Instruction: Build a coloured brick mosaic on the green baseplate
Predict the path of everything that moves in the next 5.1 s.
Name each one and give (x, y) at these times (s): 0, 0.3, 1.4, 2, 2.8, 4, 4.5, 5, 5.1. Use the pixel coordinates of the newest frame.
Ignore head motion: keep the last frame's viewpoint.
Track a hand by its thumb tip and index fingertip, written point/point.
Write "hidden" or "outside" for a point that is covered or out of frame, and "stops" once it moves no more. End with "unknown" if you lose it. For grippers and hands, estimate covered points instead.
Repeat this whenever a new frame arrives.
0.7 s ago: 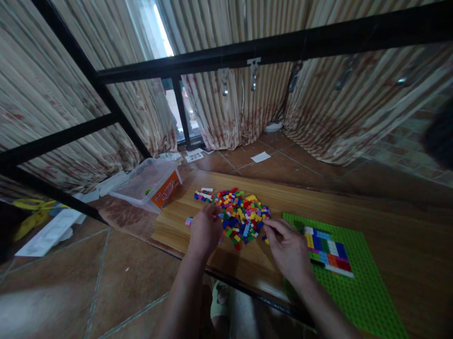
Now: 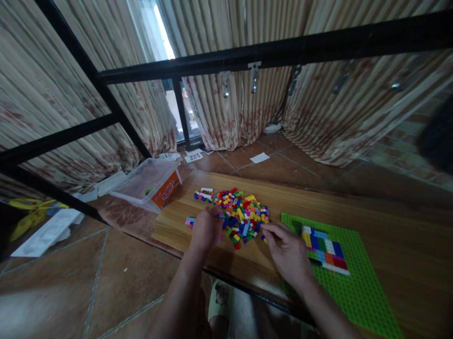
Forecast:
small light blue brick: hidden hidden (278, 233) (258, 240) hidden hidden (311, 238) stops
left hand: (220, 219)/(223, 215) (230, 219)/(232, 216) (269, 226)/(271, 223) (197, 229)/(201, 226) (193, 206)/(191, 195) (293, 240)/(292, 222) (314, 242)/(305, 221) (310, 242)/(310, 217) (313, 243)/(313, 220)
right hand: (266, 231)/(259, 229) (267, 231)/(257, 231) (279, 239)/(274, 228) (261, 245)/(254, 237) (267, 240)/(261, 234) (291, 246)/(283, 229) (313, 241)/(303, 233) (317, 244)/(305, 231) (319, 244)/(307, 232)

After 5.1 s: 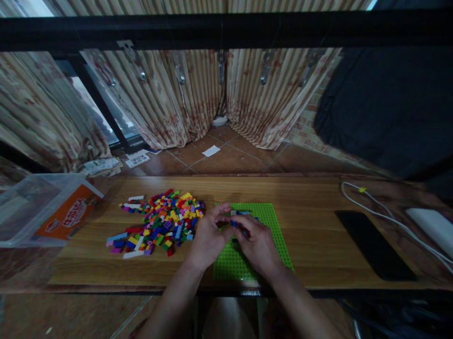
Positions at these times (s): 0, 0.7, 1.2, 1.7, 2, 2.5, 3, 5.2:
small light blue brick: (233, 223) (232, 214) (244, 211) (239, 213) hidden hidden hidden hidden
left hand: (232, 230)/(233, 207) (236, 219)/(235, 209) (226, 220)/(228, 207) (228, 224)/(233, 208) (227, 233)/(242, 212) (225, 233)/(242, 214) (229, 232)/(244, 216) (234, 241)/(241, 240)
right hand: (236, 228)/(226, 221) (236, 226)/(232, 217) (244, 214)/(243, 208) (240, 216)/(240, 211) (241, 217)/(239, 211) (243, 213)/(239, 211) (243, 214)/(239, 212) unknown

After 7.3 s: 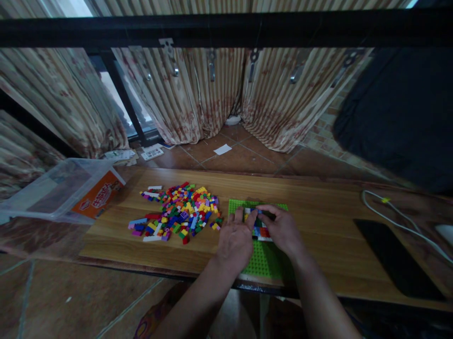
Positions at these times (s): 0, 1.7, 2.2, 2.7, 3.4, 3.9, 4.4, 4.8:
small yellow brick: hidden hidden (211, 209) (218, 213) (202, 203) (213, 209) (233, 219) (259, 216)
left hand: (244, 232)/(255, 212) (218, 217)/(229, 206) (204, 210)/(209, 197) (224, 217)/(228, 216) (207, 206)/(208, 199) (212, 212)/(218, 203) (228, 219)/(235, 207) (236, 222)/(241, 210)
right hand: (259, 213)/(254, 209) (180, 233)/(180, 227) (220, 207)/(218, 203) (224, 212)/(224, 212) (218, 223)/(215, 221) (225, 219)/(216, 215) (236, 222)/(226, 218) (262, 216)/(258, 216)

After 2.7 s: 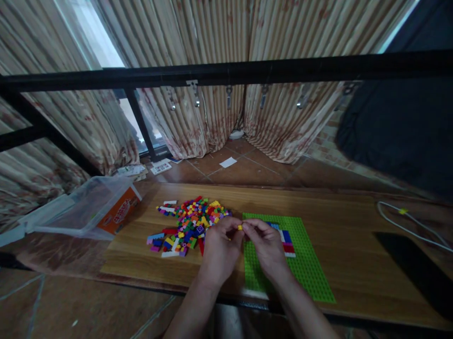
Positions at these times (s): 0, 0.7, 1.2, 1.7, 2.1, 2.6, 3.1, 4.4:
small yellow brick: (240, 227) (223, 216) (232, 223) (251, 232) (275, 229) (264, 227) (268, 230) (268, 230)
left hand: (244, 231)/(248, 229) (226, 220)/(226, 213) (230, 226)/(234, 217) (246, 233)/(253, 220) (253, 236)/(257, 223) (260, 236)/(262, 219) (260, 237)/(259, 217) (265, 239)/(264, 218)
right hand: (243, 226)/(242, 226) (236, 237)/(233, 234) (243, 233)/(234, 229) (255, 236)/(245, 232) (280, 230)/(275, 230) (268, 228)/(262, 227) (273, 227)/(271, 224) (275, 225)/(274, 224)

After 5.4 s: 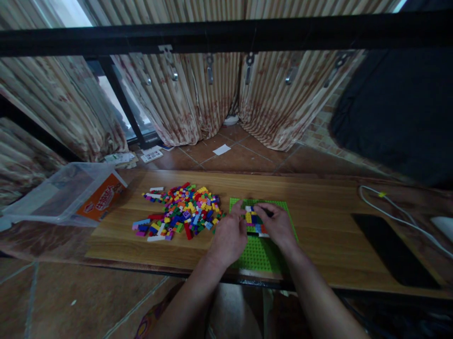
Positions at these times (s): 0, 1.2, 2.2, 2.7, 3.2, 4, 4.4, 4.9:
left hand: (244, 221)/(244, 200) (133, 233)/(132, 231) (166, 205)/(168, 202) (177, 213)/(179, 201) (181, 204)/(182, 197) (199, 205)/(197, 198) (192, 200)/(191, 196) (187, 201)/(188, 198)
right hand: (256, 206)/(254, 207) (264, 205)/(261, 206) (265, 206)/(263, 207) (263, 206)/(262, 209) (262, 206)/(260, 209) (249, 210)/(245, 211) (197, 271)/(192, 267) (206, 241)/(200, 241)

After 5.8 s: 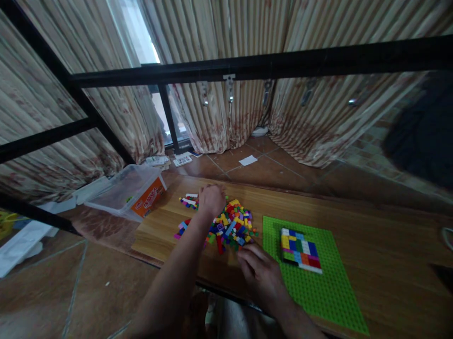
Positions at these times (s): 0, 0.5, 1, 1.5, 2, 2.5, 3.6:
small green brick: hidden hidden (306, 237) (309, 229) (298, 229) hidden hidden
left hand: (223, 194)/(226, 191) (228, 196)/(228, 196) (311, 242)/(308, 238) (279, 222)/(282, 218) (290, 228)/(297, 226) (292, 230)/(297, 227) (267, 217)/(270, 210)
right hand: (243, 256)/(235, 260) (251, 262)/(246, 269) (303, 245)/(299, 233) (311, 233)/(305, 226) (301, 234)/(293, 228) (303, 231)/(294, 229) (306, 234)/(298, 231)

